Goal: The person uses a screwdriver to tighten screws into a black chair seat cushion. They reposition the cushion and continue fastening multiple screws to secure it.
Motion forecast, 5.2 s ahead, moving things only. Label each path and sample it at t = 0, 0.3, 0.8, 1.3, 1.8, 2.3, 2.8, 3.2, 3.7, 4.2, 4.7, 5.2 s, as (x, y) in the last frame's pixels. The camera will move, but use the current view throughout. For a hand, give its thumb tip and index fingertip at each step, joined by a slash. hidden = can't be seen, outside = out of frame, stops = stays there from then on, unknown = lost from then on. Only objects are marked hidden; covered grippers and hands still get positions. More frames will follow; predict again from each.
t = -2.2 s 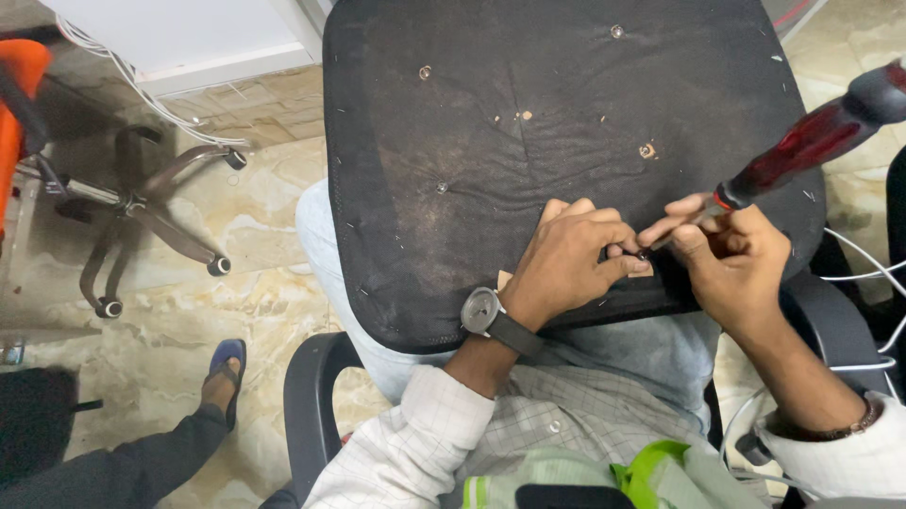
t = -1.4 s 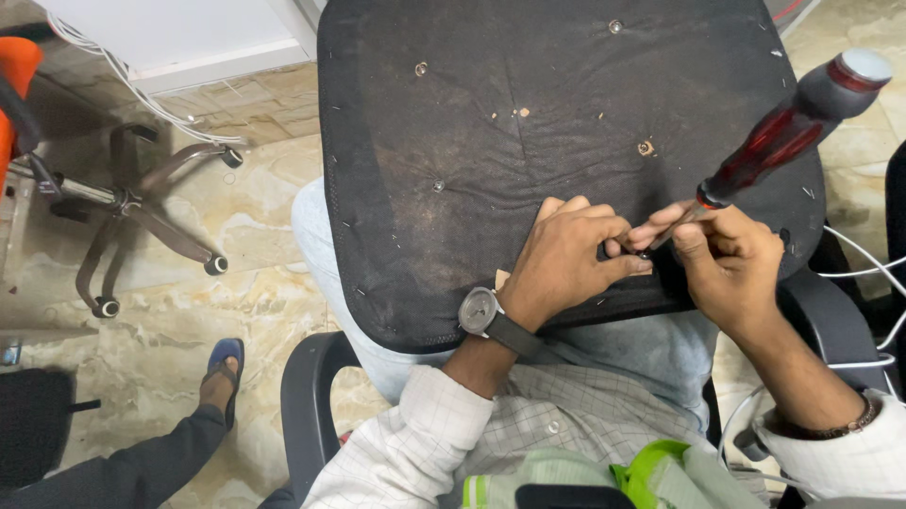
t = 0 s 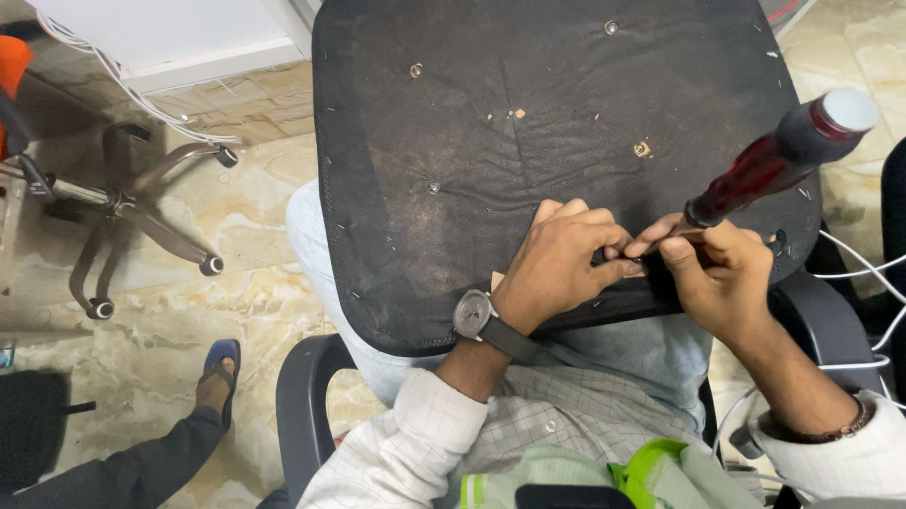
red and black screwdriver: (753, 175) (760, 183) (777, 161) (759, 167) (771, 164) (744, 184) (772, 160) (762, 155) (745, 169) (750, 181) (769, 175) (777, 164)
right hand: (663, 233)/(654, 230) (657, 236)/(654, 237) (666, 227)/(661, 225) (666, 227)/(658, 228) (667, 227)/(659, 224) (652, 240)/(651, 239) (667, 227)/(664, 226) (669, 228)/(659, 220) (664, 234)/(660, 235) (656, 238)/(655, 235) (665, 233)/(663, 235) (668, 229)/(676, 224)

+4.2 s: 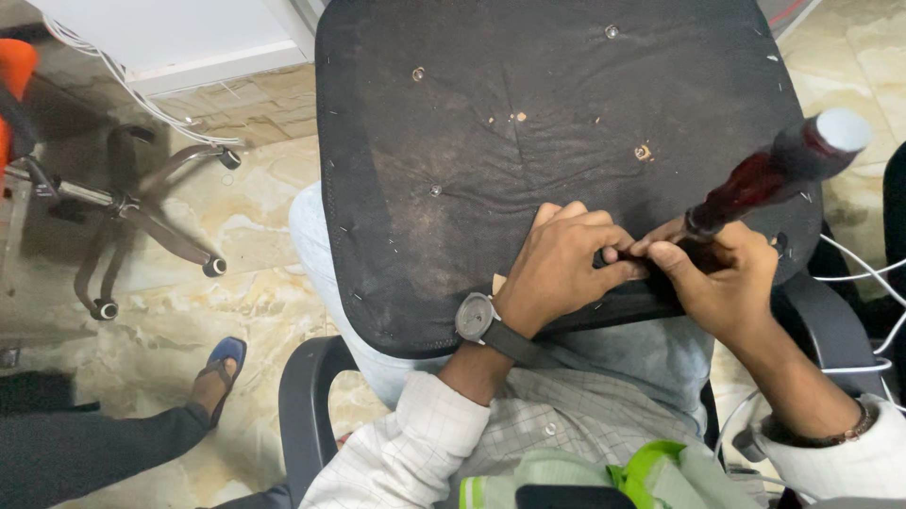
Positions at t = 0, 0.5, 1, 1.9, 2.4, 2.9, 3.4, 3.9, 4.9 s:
red and black screwdriver: (750, 185) (770, 179) (777, 168) (778, 162) (771, 165) (773, 161) (751, 158) (750, 151) (764, 154)
right hand: (657, 241)/(655, 238) (665, 237)/(663, 238) (669, 232)/(676, 228) (671, 228)/(668, 224) (665, 231)/(669, 230) (675, 230)/(663, 228) (670, 231)/(664, 236) (669, 233)/(658, 225) (665, 234)/(661, 224)

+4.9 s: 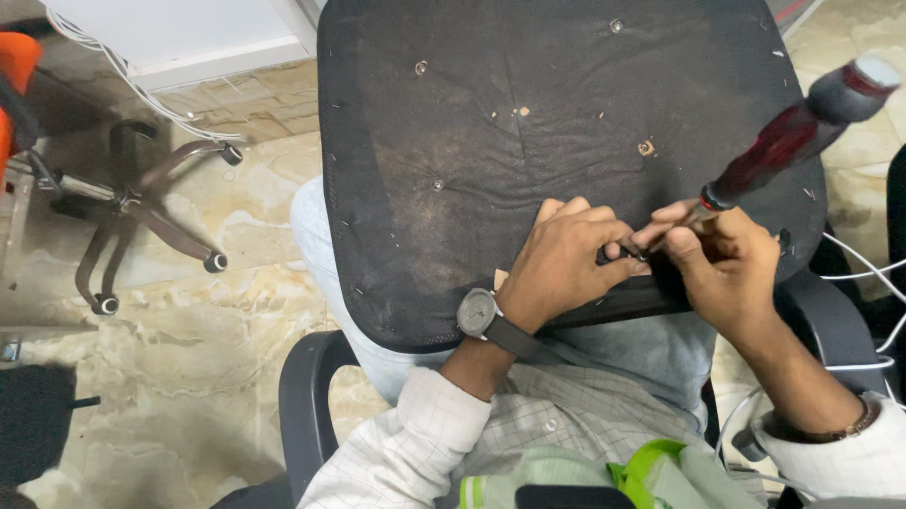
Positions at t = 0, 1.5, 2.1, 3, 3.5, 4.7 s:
red and black screwdriver: (773, 148) (782, 166) (790, 170) (747, 147) (766, 157) (755, 163)

